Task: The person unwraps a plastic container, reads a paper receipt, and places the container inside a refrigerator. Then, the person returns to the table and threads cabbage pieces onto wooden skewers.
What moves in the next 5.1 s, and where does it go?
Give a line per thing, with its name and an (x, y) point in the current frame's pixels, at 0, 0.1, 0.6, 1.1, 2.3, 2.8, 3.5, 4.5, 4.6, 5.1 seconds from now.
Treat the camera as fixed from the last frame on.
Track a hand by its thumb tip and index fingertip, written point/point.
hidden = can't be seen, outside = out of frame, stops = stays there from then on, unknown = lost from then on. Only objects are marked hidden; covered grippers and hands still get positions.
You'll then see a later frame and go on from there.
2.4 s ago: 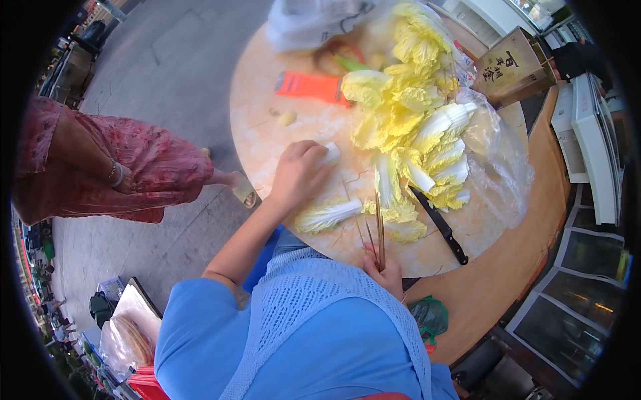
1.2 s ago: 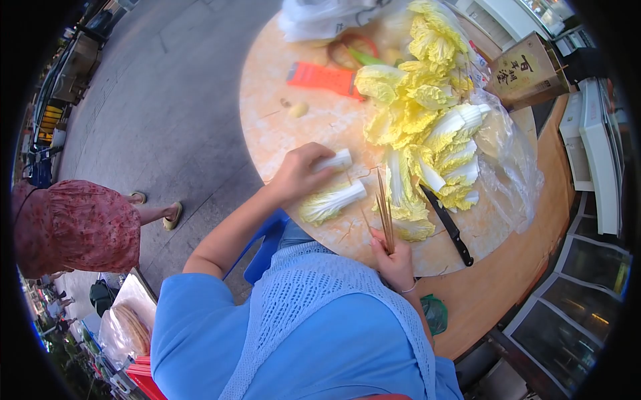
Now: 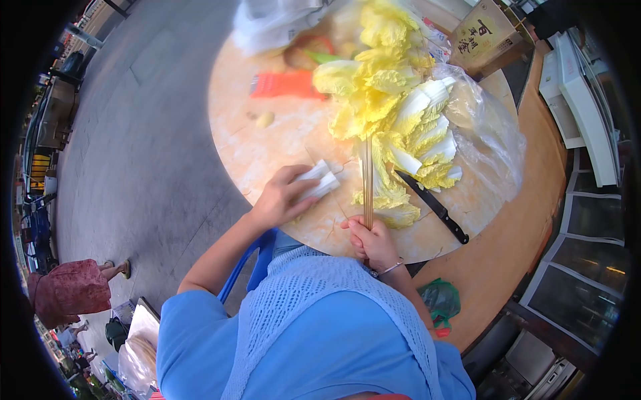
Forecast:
bunch of wooden skewers: (368, 185) (376, 181) (384, 210) (379, 221) (370, 211) (365, 213) (490, 26) (432, 194) (413, 184) (357, 172)
cabbage leaf: (314, 193) (315, 194) (330, 205) (328, 207) (317, 206) (317, 205) (439, 13) hidden hidden hidden
cabbage leaf: (309, 177) (310, 177) (322, 188) (315, 190) (306, 189) (306, 192) outside hidden hidden hidden
cabbage leaf: (337, 77) (337, 77) (347, 62) (299, 152) (302, 151) (307, 169) hidden hidden hidden hidden
cabbage leaf: hidden hidden hidden hidden hidden hidden hidden (382, 105) (337, 136) (304, 152)
left hand: (312, 202)/(316, 183) (311, 197)/(315, 180) (349, 66)/(347, 52) (300, 165)/(297, 146) (301, 159)/(300, 147) (303, 170)/(302, 162) (278, 149)/(281, 145) (368, 108)/(371, 107) (327, 122)/(331, 120) (306, 160)/(305, 144)
right hand: (352, 222)/(342, 227) (356, 221)/(345, 225) (369, 242)/(362, 241) (367, 241)/(365, 233) (361, 235)/(359, 227) (356, 235)/(355, 227) (465, 42)/(461, 39) (414, 240)/(396, 230) (399, 231)/(387, 221) (349, 212)/(350, 209)

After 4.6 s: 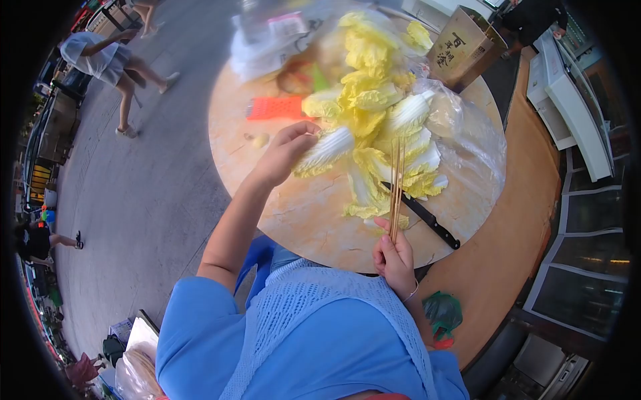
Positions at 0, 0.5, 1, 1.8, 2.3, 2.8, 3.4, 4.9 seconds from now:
bunch of wooden skewers: (397, 190) (346, 184) (346, 195) (424, 217) (430, 220) (376, 198) (353, 190) (429, 229)
cabbage leaf: (324, 151) (296, 168) (295, 162) (381, 219) (407, 230) (356, 216) (317, 208) (384, 225)
cabbage leaf: hidden hidden hidden hidden (430, 100) (366, 127) (300, 159) (380, 201)
left hand: (315, 138)/(319, 137) (298, 175)/(297, 160) (297, 170)/(295, 157) (385, 126)/(384, 115) (424, 115)/(421, 82) (306, 174)/(301, 155) (302, 171)/(297, 153) (337, 174)/(345, 167)
right hand: (386, 235)/(374, 227) (339, 222)/(340, 219) (343, 231)/(346, 229) (393, 250)/(394, 250) (407, 257)/(409, 256) (365, 240)/(362, 235) (346, 229)/(346, 226) (387, 259)/(392, 258)

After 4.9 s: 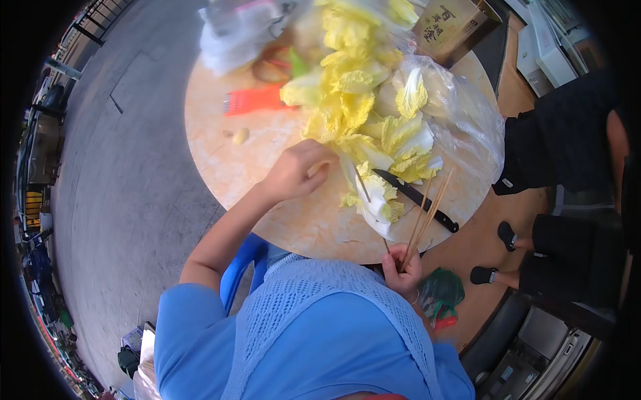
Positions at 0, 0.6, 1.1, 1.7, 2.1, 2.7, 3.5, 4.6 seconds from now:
bunch of wooden skewers: (426, 220) (465, 241) (458, 236) (342, 187) (345, 185) (343, 186) (341, 189) (439, 26)
cabbage leaf: (379, 218) (413, 227) (413, 225) (310, 213) (310, 209) (309, 211) (309, 211) (402, 23)
cabbage leaf: (373, 192) (413, 201) (412, 196) (297, 199) (297, 195) (296, 198) (296, 197) (393, 9)
cabbage leaf: hidden hidden (382, 98) (286, 146) (284, 154) (283, 151) (289, 164) hidden
left hand: (323, 168)/(331, 160) (398, 152)/(407, 138) (370, 114)/(371, 101) (287, 160)/(284, 145) (283, 164)/(279, 150) (283, 162)/(280, 150) (283, 177)/(286, 161) (249, 152)/(263, 149)
right hand: (384, 254)/(389, 252) (415, 266)/(419, 264) (412, 262)/(416, 260) (347, 226)/(350, 224) (346, 224)/(348, 221) (347, 225)/(349, 223) (345, 224)/(348, 222) (426, 51)/(425, 48)

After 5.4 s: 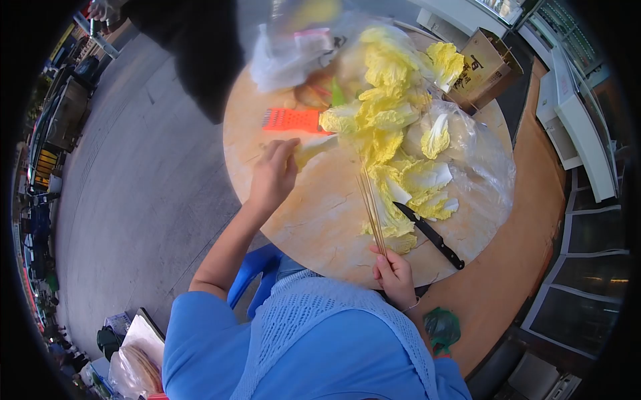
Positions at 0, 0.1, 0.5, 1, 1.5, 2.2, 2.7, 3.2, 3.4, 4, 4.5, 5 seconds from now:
bunch of wooden skewers: (373, 212) (362, 215) (365, 216) (362, 222) (345, 193) (373, 221) (360, 199) (340, 189) (334, 189) (382, 242) (374, 237) (364, 232)
cabbage leaf: (312, 149) (309, 171) (311, 183) (309, 184) (314, 195) (335, 220) (326, 197) (309, 198) (304, 197) (344, 249) (336, 245) (327, 235)
cabbage leaf: hidden hidden hidden hidden hidden (318, 154) (303, 173) (297, 174) (297, 174) (330, 197) stops
cabbage leaf: (340, 119) (340, 119) (340, 119) (340, 119) (340, 119) (309, 139) (302, 151) (280, 147) (231, 126) (297, 167) stops
left hand: (293, 162)/(296, 147) (290, 190)/(299, 179) (319, 194)/(321, 180) (321, 191)/(318, 180) (320, 176)/(316, 169) (311, 154)/(308, 133) (293, 147)/(293, 138) (263, 141)/(266, 129) (225, 127)/(226, 111) (332, 207)/(331, 192) (331, 208)/(332, 194) (328, 212)/(328, 201)
right hand: (380, 257)/(372, 250) (369, 258)/(364, 252) (367, 252)/(368, 249) (362, 253)/(361, 248) (347, 230)/(346, 226) (369, 258)/(369, 253) (361, 238)/(360, 232) (350, 224)/(351, 218) (346, 224)/(348, 219) (381, 276)/(380, 271) (374, 271)/(373, 267) (362, 263)/(362, 258)

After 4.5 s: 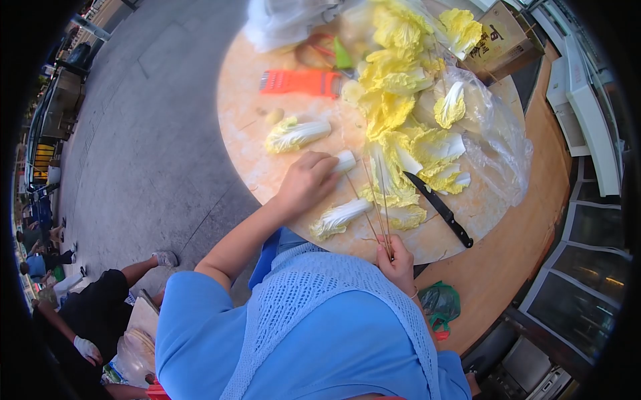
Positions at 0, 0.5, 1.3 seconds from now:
bunch of wooden skewers: (382, 210) (370, 204) (370, 204)
cabbage leaf: (340, 218) (330, 207) (330, 205)
cabbage leaf: (335, 164) (332, 168) (321, 185)
cabbage leaf: (297, 134) (297, 134) (312, 158)
left hand: (335, 177)/(336, 162) (332, 182)/(332, 170) (317, 165)/(313, 150)
right hand: (381, 247)/(379, 243) (368, 238)/(368, 232) (366, 231)/(366, 219)

